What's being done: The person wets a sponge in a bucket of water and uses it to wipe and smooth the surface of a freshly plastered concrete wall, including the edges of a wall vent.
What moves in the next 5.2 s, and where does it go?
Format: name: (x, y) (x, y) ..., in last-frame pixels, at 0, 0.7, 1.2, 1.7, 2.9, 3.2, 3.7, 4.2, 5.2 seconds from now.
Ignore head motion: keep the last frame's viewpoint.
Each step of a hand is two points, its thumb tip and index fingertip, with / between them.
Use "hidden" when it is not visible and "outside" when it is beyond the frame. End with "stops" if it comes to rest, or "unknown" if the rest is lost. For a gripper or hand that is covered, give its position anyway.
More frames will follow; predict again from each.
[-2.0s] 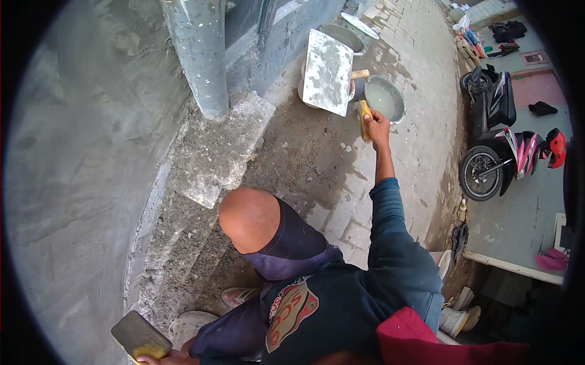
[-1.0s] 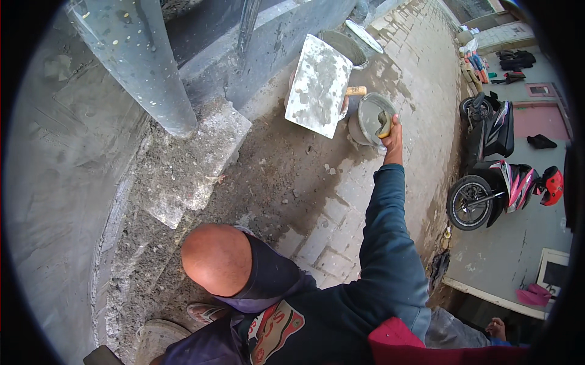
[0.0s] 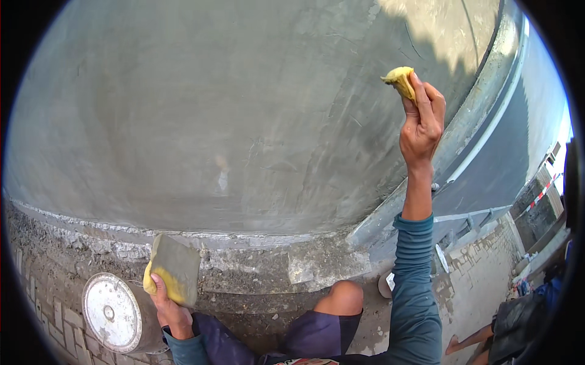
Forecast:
small yellow sponge: (401, 82) (455, 78) (317, 88) (223, 60) (299, 126) (255, 235) (165, 217) (209, 225) (237, 242)
large square cement-stained yellow sponge: (173, 270) (170, 279) (162, 270) (166, 263) (150, 277) (151, 279) (151, 282) (148, 282) (143, 285)
left hand: (152, 272)/(154, 259) (143, 286)/(154, 273) (140, 282)/(148, 269) (143, 268)/(153, 256) (126, 291)/(132, 274) (124, 290)/(133, 274) (122, 296)/(133, 280) (120, 293)/(132, 278) (114, 295)/(126, 281)
right hand: (404, 103)/(409, 80) (446, 78)/(455, 66) (340, 99)/(319, 81) (251, 72)/(236, 48) (285, 167)/(272, 145) (266, 240)/(260, 229) (178, 226)/(172, 218) (215, 222)/(218, 219) (242, 230)/(246, 232)

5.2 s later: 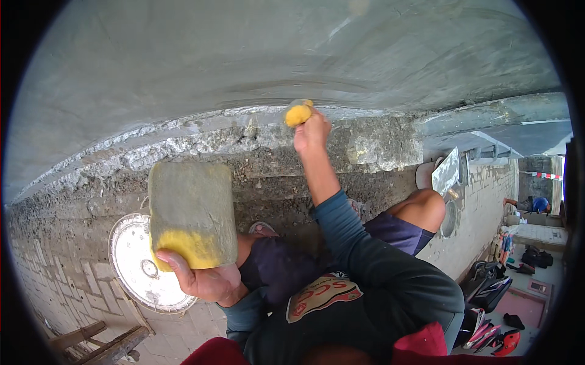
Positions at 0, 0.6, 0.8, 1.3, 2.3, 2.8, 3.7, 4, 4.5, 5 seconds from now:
small yellow sponge: (298, 113) (198, 121) (329, 110) (269, 111) (318, 92) (400, 101) (396, 120) (379, 122) (375, 134) (372, 134)
large square cement-stained yellow sponge: (192, 215) (203, 210) (191, 223) (193, 221) (197, 218) (200, 204) (430, 4) (199, 83) (124, 76) (108, 55)
left hand: (159, 256)/(165, 220) (164, 257)/(170, 218) (160, 270)/(162, 230) unknown
right hand: (306, 99)/(309, 101) (218, 103)/(222, 106) (334, 101)/(335, 101) (281, 96)/(284, 94) (337, 82)/(337, 86) (408, 94)/(408, 97) (393, 113)/(397, 110) (378, 113)/(380, 109) (369, 125)/(370, 120) (368, 126)/(369, 120)

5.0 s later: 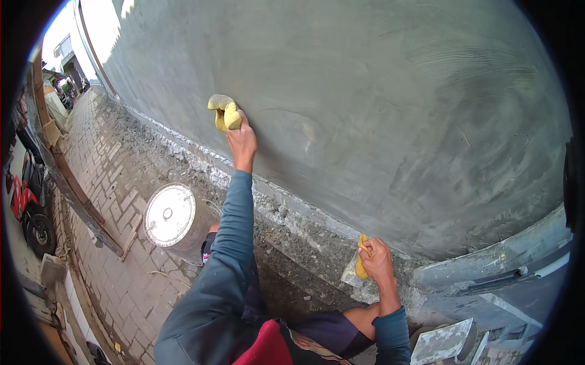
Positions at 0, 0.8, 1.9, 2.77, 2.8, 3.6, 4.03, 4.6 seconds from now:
small yellow sponge: (362, 256) (363, 262) (371, 265) (372, 265) (372, 266) (367, 265) (351, 262) (504, 180)
large square cement-stained yellow sponge: (226, 113) (296, 69) (245, 148) (254, 153) (245, 149) (208, 131) (378, 161) (223, 155)
left hand: (252, 107)/(247, 105) (316, 101)/(305, 68) (250, 141)/(254, 141) (262, 145)/(256, 142) (252, 141)/(249, 139) (208, 118)/(213, 122) (366, 186)/(378, 154) (219, 146)/(222, 142)
right hand: (361, 248)/(366, 245) (360, 253)/(363, 249) (367, 254)/(370, 252) (369, 253)/(371, 250) (370, 256)/(372, 253) (361, 255)/(365, 252) (345, 250)/(349, 246) (497, 176)/(514, 170)

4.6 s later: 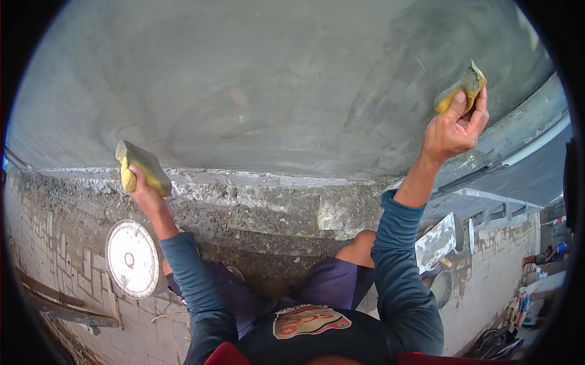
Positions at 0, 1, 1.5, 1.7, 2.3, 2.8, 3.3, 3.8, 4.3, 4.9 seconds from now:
small yellow sponge: (462, 91) (286, 137) (319, 72) (299, 167) (310, 165) (351, 181) (244, 169) (219, 176) (239, 185) (289, 181)
large square cement-stained yellow sponge: (142, 169) (167, 178) (167, 178) (168, 180) (160, 191) (156, 197) (162, 196) (162, 196) (160, 197) (150, 203)
left hand: (134, 162)/(134, 155) (147, 177)/(153, 171) (146, 178)/(153, 170) (146, 179)/(156, 169) (140, 191)/(150, 180) (134, 203)/(144, 191) (135, 201)/(145, 191) (133, 202)/(143, 192) (130, 204)/(140, 193) (123, 211)/(133, 199)
right hand: (453, 89)/(470, 81) (292, 142)/(274, 125) (331, 91)/(331, 70) (309, 167)/(292, 155) (319, 169)/(323, 153) (345, 177)/(357, 167) (251, 171)/(259, 154) (228, 177)/(239, 158) (250, 181)/(260, 167) (280, 174)/(294, 166)

